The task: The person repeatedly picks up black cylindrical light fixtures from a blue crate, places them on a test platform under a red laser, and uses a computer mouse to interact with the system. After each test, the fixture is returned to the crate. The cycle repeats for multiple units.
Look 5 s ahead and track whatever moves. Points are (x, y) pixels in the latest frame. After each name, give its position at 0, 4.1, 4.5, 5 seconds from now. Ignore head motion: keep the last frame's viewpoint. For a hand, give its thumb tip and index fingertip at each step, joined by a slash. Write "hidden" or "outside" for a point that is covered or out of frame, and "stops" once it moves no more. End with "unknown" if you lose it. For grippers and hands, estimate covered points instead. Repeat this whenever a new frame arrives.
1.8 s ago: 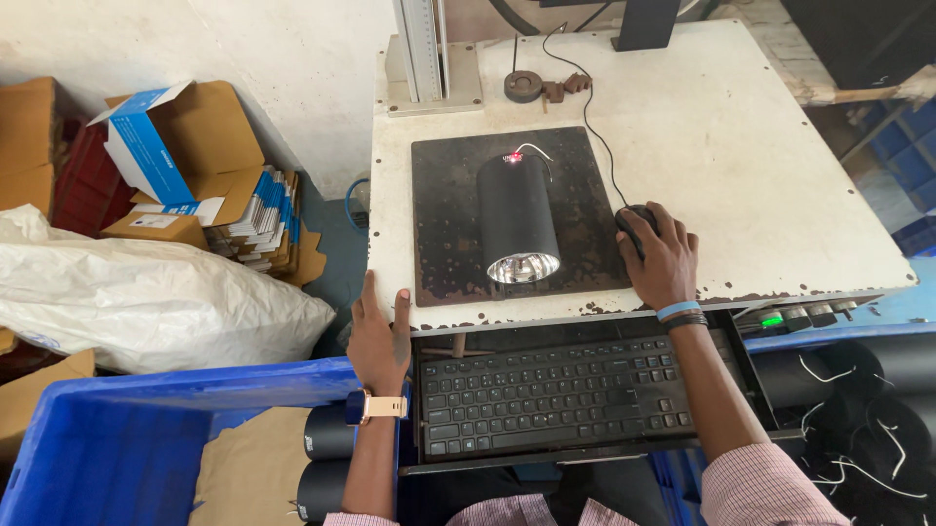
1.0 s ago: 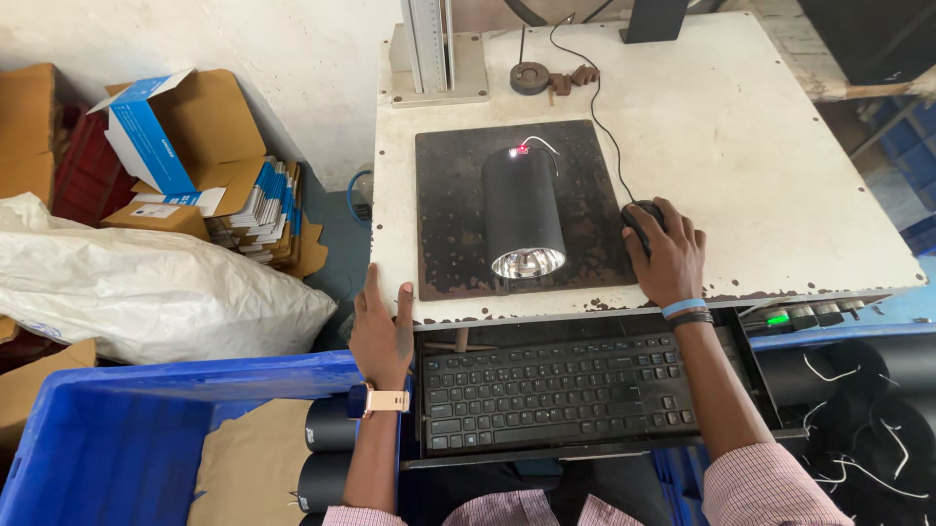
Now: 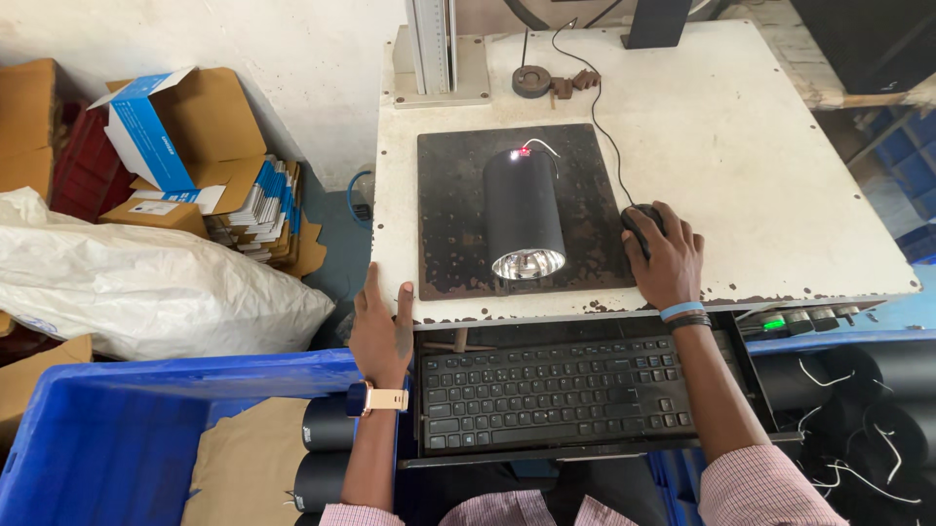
left hand: (410, 285)/(372, 265) (281, 313)/(261, 293) (469, 304)/(457, 285) unknown
right hand: (626, 234)/(632, 209) (620, 289)/(641, 252) outside outside

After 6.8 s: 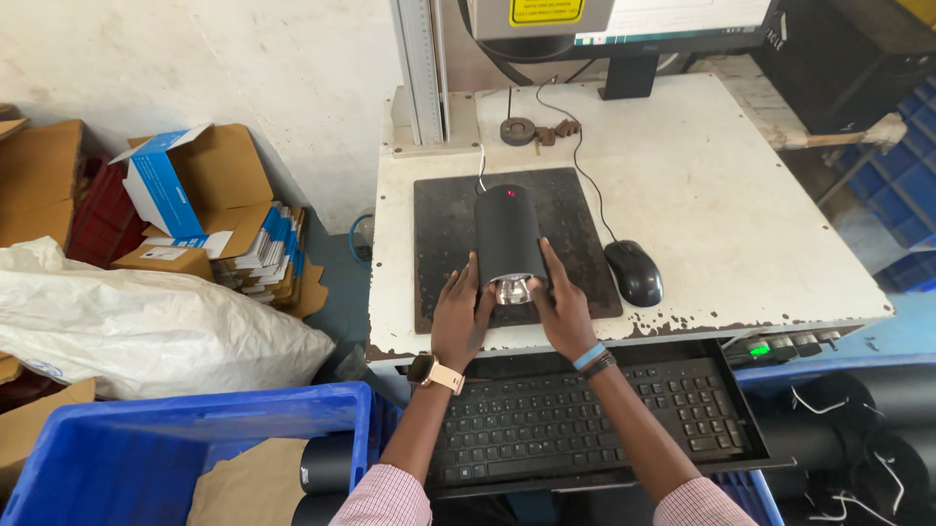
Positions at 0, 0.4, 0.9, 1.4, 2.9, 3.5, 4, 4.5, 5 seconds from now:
left hand: (491, 285)/(471, 252) (497, 291)/(473, 255) (497, 290)/(473, 255) (497, 291)/(473, 257) (425, 300)/(383, 275) (396, 310)/(366, 317) (394, 313)/(366, 330) stops
right hand: (527, 287)/(548, 238) (538, 286)/(553, 243) (535, 287)/(551, 245) (536, 288)/(552, 247) (632, 353)/(639, 345) (598, 272)/(609, 246) (606, 270)/(611, 245) stops

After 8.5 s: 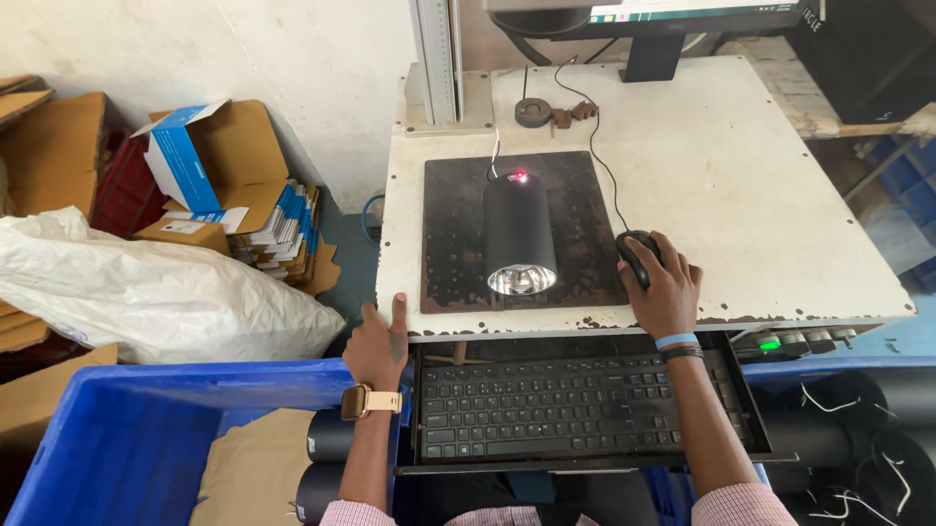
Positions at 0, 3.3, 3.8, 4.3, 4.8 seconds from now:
black cylindrical light fixture: (803, 437) (803, 437) (880, 476) outside (594, 281)
right hand: (621, 264)/(629, 239) (851, 365)/(885, 353) (823, 443)/(863, 504) outside (596, 308)/(616, 269)

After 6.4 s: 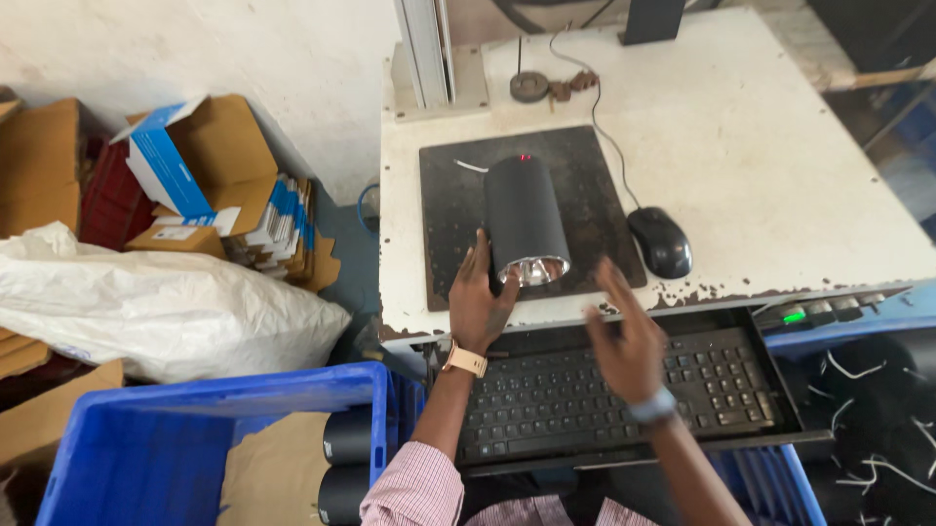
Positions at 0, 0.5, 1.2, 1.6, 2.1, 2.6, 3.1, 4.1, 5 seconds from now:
left hand: (514, 275)/(477, 233) (522, 278)/(459, 228) (427, 329)/(365, 303) stops
right hand: (588, 311)/(605, 273) (618, 408)/(629, 399) (615, 235)/(627, 206) stops

